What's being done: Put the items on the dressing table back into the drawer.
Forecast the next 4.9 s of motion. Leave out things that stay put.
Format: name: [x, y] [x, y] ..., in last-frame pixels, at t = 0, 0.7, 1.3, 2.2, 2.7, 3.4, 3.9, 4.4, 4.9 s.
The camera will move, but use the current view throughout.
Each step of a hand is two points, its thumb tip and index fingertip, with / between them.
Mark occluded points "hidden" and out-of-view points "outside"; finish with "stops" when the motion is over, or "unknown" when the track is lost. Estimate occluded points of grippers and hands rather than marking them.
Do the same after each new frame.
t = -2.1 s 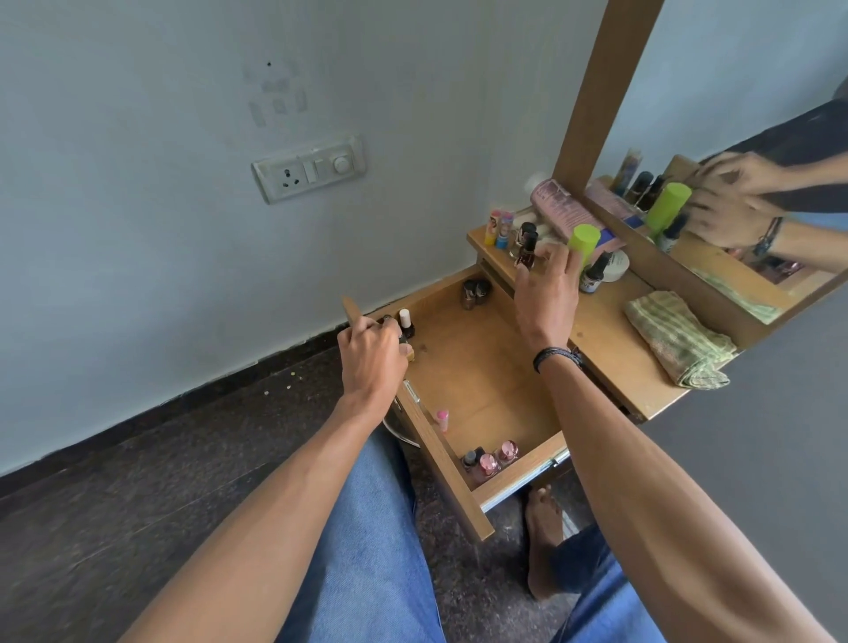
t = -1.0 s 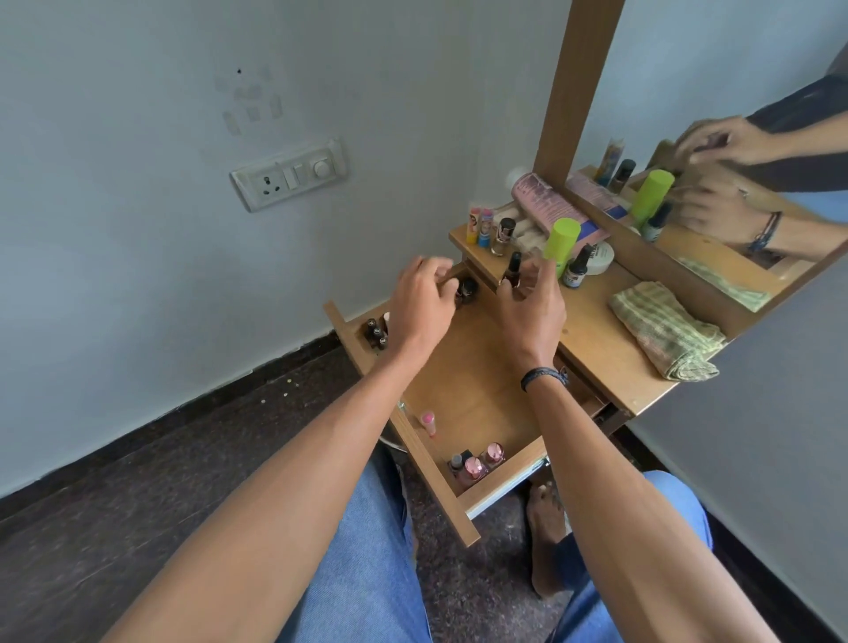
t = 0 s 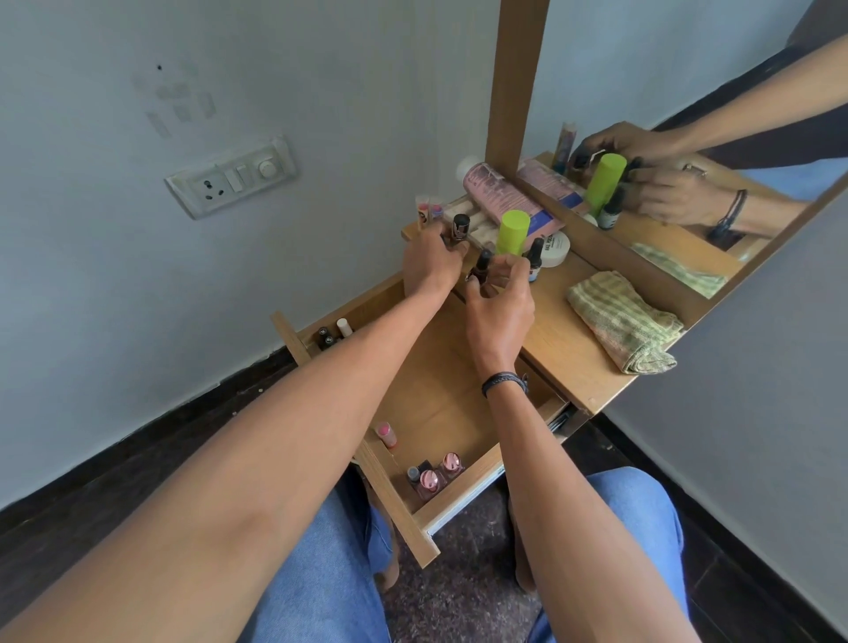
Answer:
dark nail polish bottle with slim black cap: [480, 269] [427, 285] [377, 340] [357, 348] [355, 343] hidden hidden [354, 346] [354, 346]
brown glitter nail polish bottle with wide cap: [457, 231] [321, 299] [332, 311] [338, 313] [339, 311] [380, 330] [425, 319] [430, 312] [428, 304]
left hand: [465, 241]/[458, 236] [333, 307]/[320, 316] [341, 324]/[327, 325] [344, 323]/[330, 318] [344, 321]/[330, 316] [371, 343]/[365, 329] [413, 322]/[411, 303] [397, 329]/[402, 306] [401, 328]/[407, 304]
right hand: [474, 282]/[495, 263] [428, 297]/[438, 268] [379, 353]/[377, 339] [374, 356]/[366, 343] [366, 353]/[366, 337] [381, 340]/[385, 328] [422, 324]/[427, 315] [435, 321]/[439, 328] [436, 313]/[441, 338]

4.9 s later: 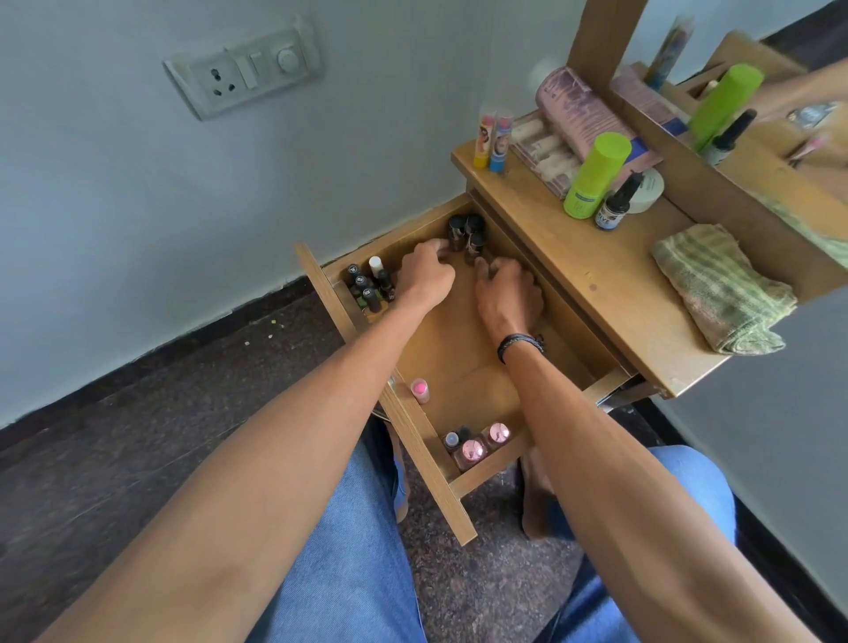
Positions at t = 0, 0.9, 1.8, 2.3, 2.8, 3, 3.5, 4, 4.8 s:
left hand: [440, 272]/[448, 245] [451, 270]/[449, 237] [444, 269]/[450, 233] [442, 265]/[449, 235] [444, 264]/[450, 237] [442, 265]/[453, 242] [446, 259]/[464, 249] [525, 255]/[533, 225] [598, 207]/[582, 179]
right hand: [482, 258]/[484, 287] [477, 256]/[477, 245] [483, 262]/[478, 238] [480, 263]/[472, 242] [482, 264]/[471, 254] [481, 263]/[469, 256] [522, 275]/[505, 266] [637, 231]/[671, 208] [604, 221]/[624, 208]

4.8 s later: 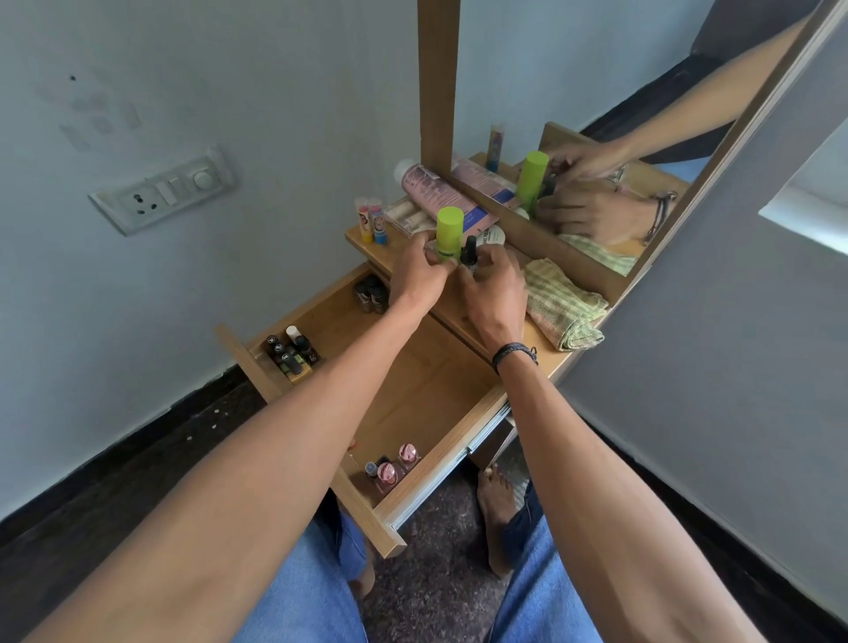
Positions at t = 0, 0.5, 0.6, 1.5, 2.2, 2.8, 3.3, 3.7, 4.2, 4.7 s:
lime green bottle: [449, 233] [445, 240] [436, 245] [342, 335] [341, 343] [341, 344] [357, 354] [374, 363] [410, 338] [417, 326]
small black bottle with white label: [469, 255] [479, 254] [479, 254] [404, 351] [403, 324] stops
left hand: [456, 259]/[442, 240] [456, 263]/[435, 250] [449, 266]/[423, 253] [357, 354]/[325, 350] [350, 358]/[321, 354] [350, 358]/[320, 352] [367, 372]/[336, 359] [375, 382]/[354, 363] [384, 356]/[387, 335] [372, 369]/[401, 338]
right hand: [463, 268]/[476, 256] [470, 268]/[481, 259] [470, 267]/[480, 259] [399, 361]/[406, 346] [400, 329]/[407, 333] [408, 330]/[411, 341] [367, 374]/[364, 354] [364, 379]/[376, 355] [399, 349]/[417, 331] [410, 334]/[424, 344]

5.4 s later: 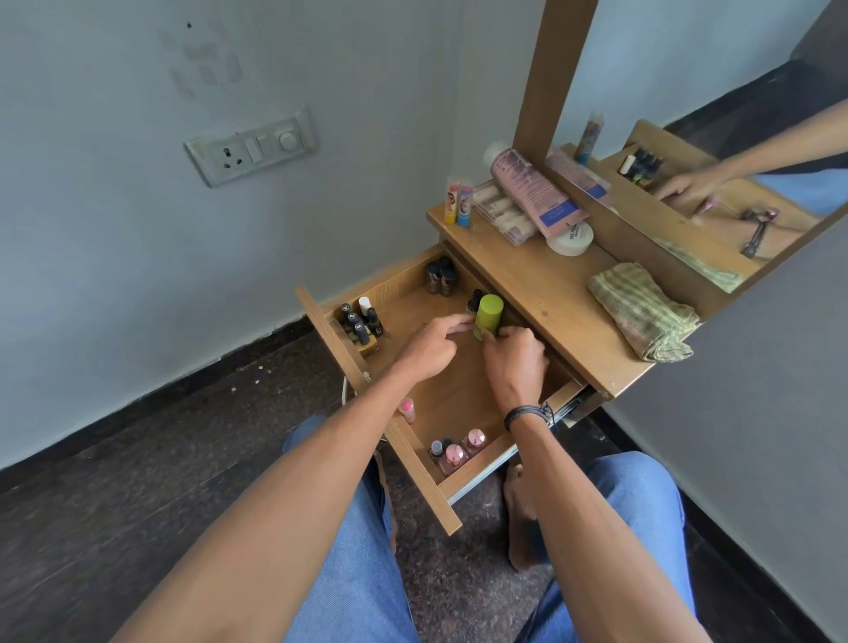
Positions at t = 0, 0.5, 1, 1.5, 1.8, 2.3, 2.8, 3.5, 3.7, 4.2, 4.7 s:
yellow lip balm tube: [450, 203] [450, 203] [451, 202] [452, 200] [443, 211] [418, 316] [419, 333] [411, 365] [411, 372] stops
blue and purple lip balm tube: [464, 206] [464, 206] [464, 205] [466, 206] [470, 217] [479, 326] [476, 359] [468, 369] stops
left hand: [440, 353]/[470, 320] [435, 299]/[436, 278] [447, 210]/[433, 188] [456, 208]/[458, 195] [447, 220]/[448, 211] [419, 321]/[419, 314] [417, 342]/[415, 330] [408, 378]/[410, 367] [407, 387]/[407, 372] [409, 385]/[408, 366] [413, 397]/[409, 377]
right hand: [488, 331]/[487, 347] [496, 284]/[489, 287] [468, 216]/[479, 205] [465, 212]/[465, 200] [468, 217]/[473, 216] [474, 336]/[479, 334] [469, 371]/[474, 367] [465, 383]/[467, 372] stops

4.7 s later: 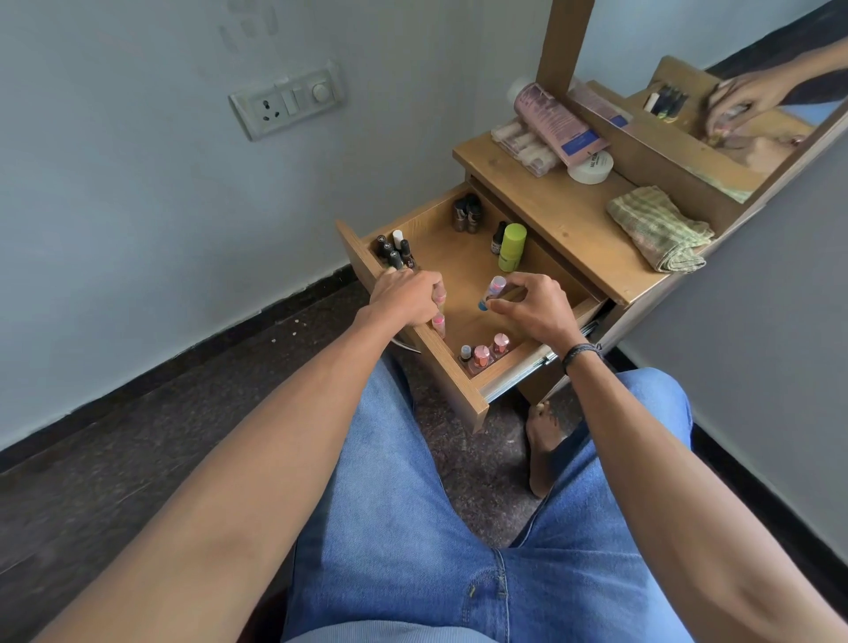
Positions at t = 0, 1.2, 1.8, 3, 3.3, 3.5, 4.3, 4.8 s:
blue and purple lip balm tube: [493, 292] [483, 292] [450, 304] [448, 329] [447, 329] [447, 328] [436, 321] [436, 320]
left hand: [444, 316]/[440, 298] [438, 312]/[442, 301] [425, 303]/[441, 295] [442, 322]/[442, 303] [440, 323]/[445, 307] [439, 325]/[444, 309] [425, 300]/[429, 296] [409, 291]/[430, 294]
right hand: [487, 303]/[494, 293] [476, 303]/[484, 296] [452, 314]/[454, 311] [458, 347]/[452, 330] [459, 347]/[454, 328] [458, 349]/[451, 332] [446, 336]/[441, 320] [445, 335]/[441, 321]

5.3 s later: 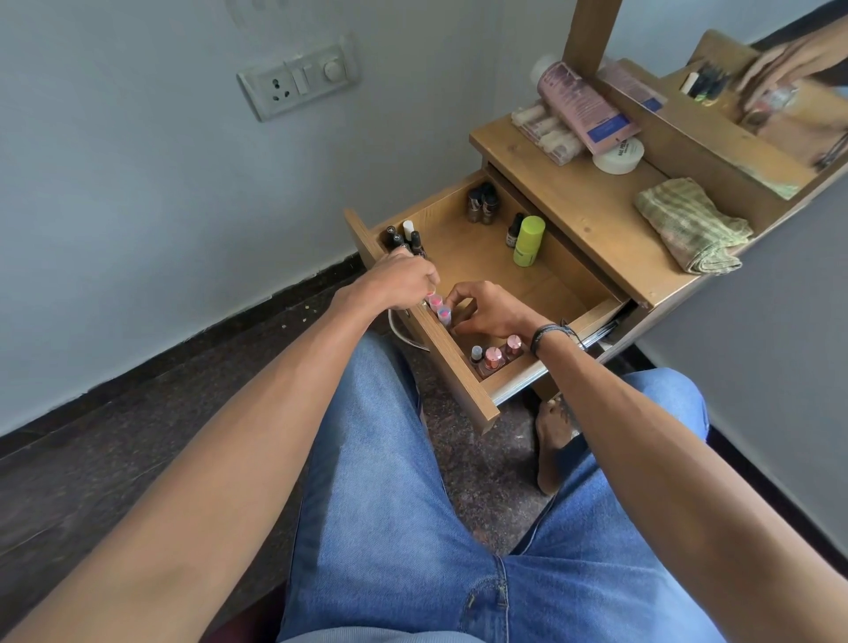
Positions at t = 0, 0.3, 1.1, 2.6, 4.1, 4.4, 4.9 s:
pink Vaseline tube: [583, 106] [583, 106] [583, 106] [589, 92] [445, 212] [460, 241] [476, 265]
left hand: [422, 282]/[437, 281] [410, 276]/[437, 276] [473, 236]/[483, 230] [550, 189]/[552, 134] [458, 221]/[443, 209] [437, 233]/[407, 216] [437, 249]/[438, 237]
right hand: [457, 332]/[449, 314] [457, 330]/[452, 312] [537, 219]/[534, 216] [615, 149]/[613, 140] [464, 274]/[482, 221] [474, 286]/[494, 248] [485, 309]/[507, 274]

